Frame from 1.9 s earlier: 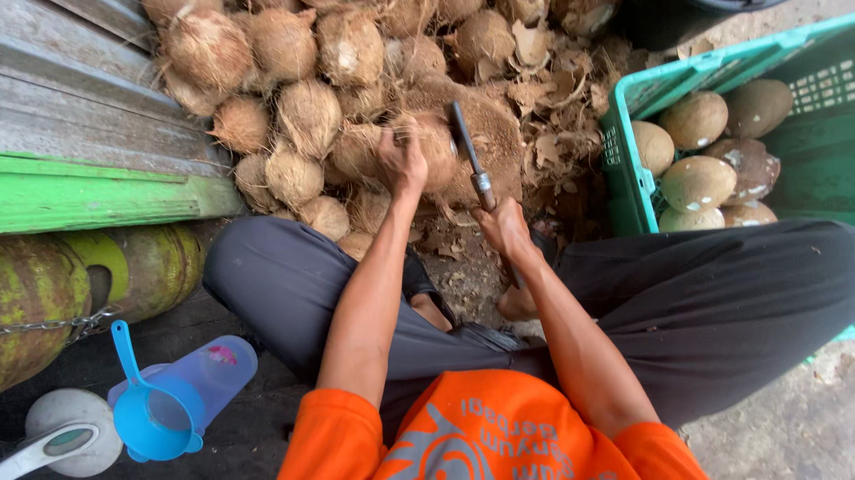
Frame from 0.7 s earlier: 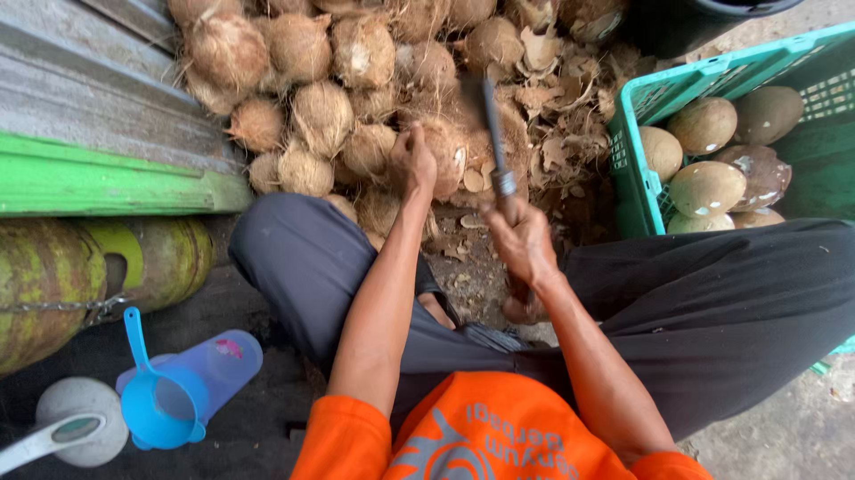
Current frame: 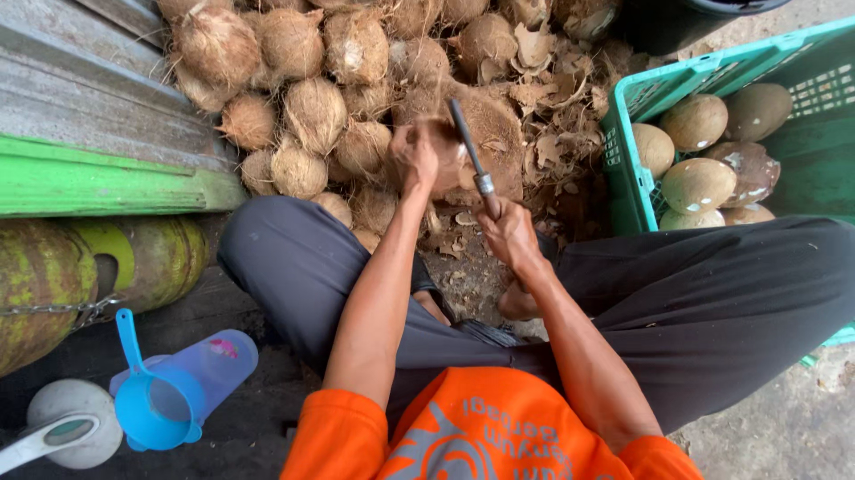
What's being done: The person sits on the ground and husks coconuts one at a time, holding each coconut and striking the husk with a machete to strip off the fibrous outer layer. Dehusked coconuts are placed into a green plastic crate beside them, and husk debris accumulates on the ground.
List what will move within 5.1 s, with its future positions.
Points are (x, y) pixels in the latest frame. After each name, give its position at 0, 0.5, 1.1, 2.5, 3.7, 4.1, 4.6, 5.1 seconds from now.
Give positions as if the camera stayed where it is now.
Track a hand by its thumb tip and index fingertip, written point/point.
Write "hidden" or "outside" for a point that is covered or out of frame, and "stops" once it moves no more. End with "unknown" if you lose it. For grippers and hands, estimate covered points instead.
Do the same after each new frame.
machete with wooden handle: (480, 173) (489, 172) (494, 172) (493, 175) (483, 172) (494, 170) stops
brown coconut with chipped shell: (430, 156) (429, 162) (430, 160) (432, 167) (437, 156) (442, 149) (449, 157) (448, 156)
left hand: (415, 110)/(419, 129) (417, 117)/(421, 128) (410, 124)/(421, 137) (416, 129)/(421, 142) (432, 125)/(427, 103) (433, 112)/(434, 123) (440, 120)/(427, 121) (442, 130)/(435, 128)
right hand: (481, 199)/(481, 213) (480, 207)/(488, 214) (479, 215)/(495, 236) (485, 213)/(500, 229) (480, 213)/(485, 225) (487, 211)/(494, 219) stops

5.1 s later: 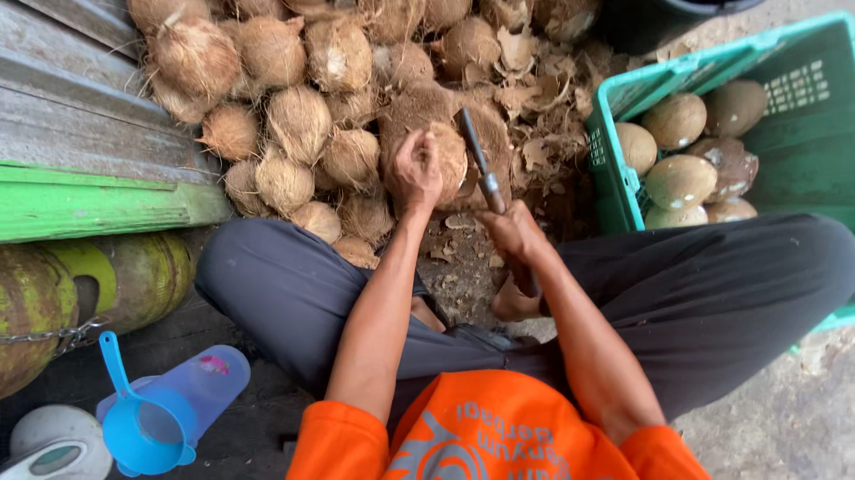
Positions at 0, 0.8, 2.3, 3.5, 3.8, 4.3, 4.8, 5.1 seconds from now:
machete with wooden handle: (485, 173) (500, 158) (499, 170) (502, 161) (472, 175) (487, 156) (510, 160) (471, 180)
brown coconut with chipped shell: (436, 161) (418, 160) (429, 161) (419, 164) (417, 160) (418, 157) (416, 167) (415, 167)
left hand: (428, 136)/(421, 134) (391, 124)/(402, 138) (426, 128)/(417, 136) (404, 129)/(407, 144) (404, 126)/(407, 144) (414, 125)/(413, 137) (404, 129)/(406, 137) (403, 131)/(404, 142)
right hand: (477, 214)/(487, 228) (477, 205)/(480, 221) (478, 201)/(489, 218) (476, 205)/(481, 218) (463, 210)/(473, 223) (476, 200)/(487, 217) (474, 203)/(483, 227) (464, 213)/(469, 224)

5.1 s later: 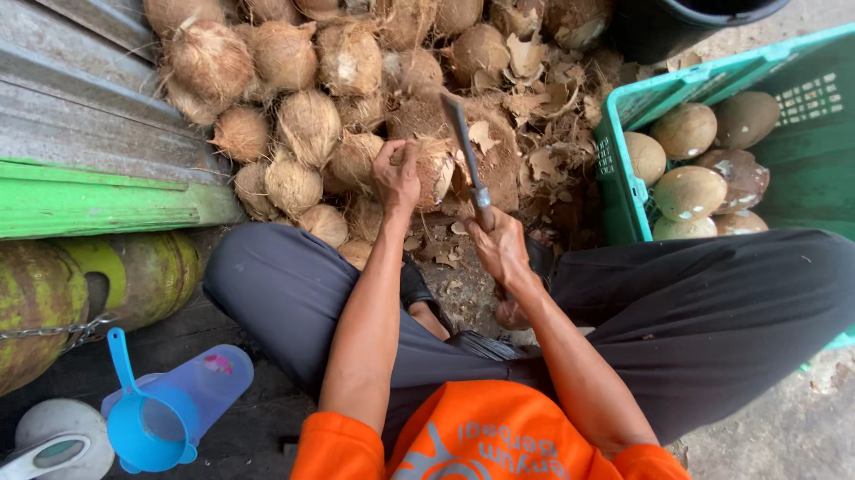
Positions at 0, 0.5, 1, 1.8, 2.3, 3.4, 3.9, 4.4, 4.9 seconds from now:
machete with wooden handle: (478, 187) (499, 177) (492, 178) (489, 179) (495, 182) (493, 181) (472, 179) (478, 179) (497, 169)
left hand: (412, 137)/(413, 147) (414, 141)/(414, 136) (408, 130)/(415, 140) (417, 124)/(421, 137) (426, 127)/(427, 141) (416, 125)/(416, 129) (412, 126)/(419, 136) (417, 128)/(423, 138) (410, 127)/(409, 124)
right hand: (471, 220)/(476, 230) (483, 213)/(490, 228) (482, 217)/(490, 234) (474, 217)/(484, 235) (480, 214)/(488, 225) (472, 209)/(473, 224) (464, 215)/(468, 227) (470, 216)/(475, 224) (482, 201)/(490, 208)

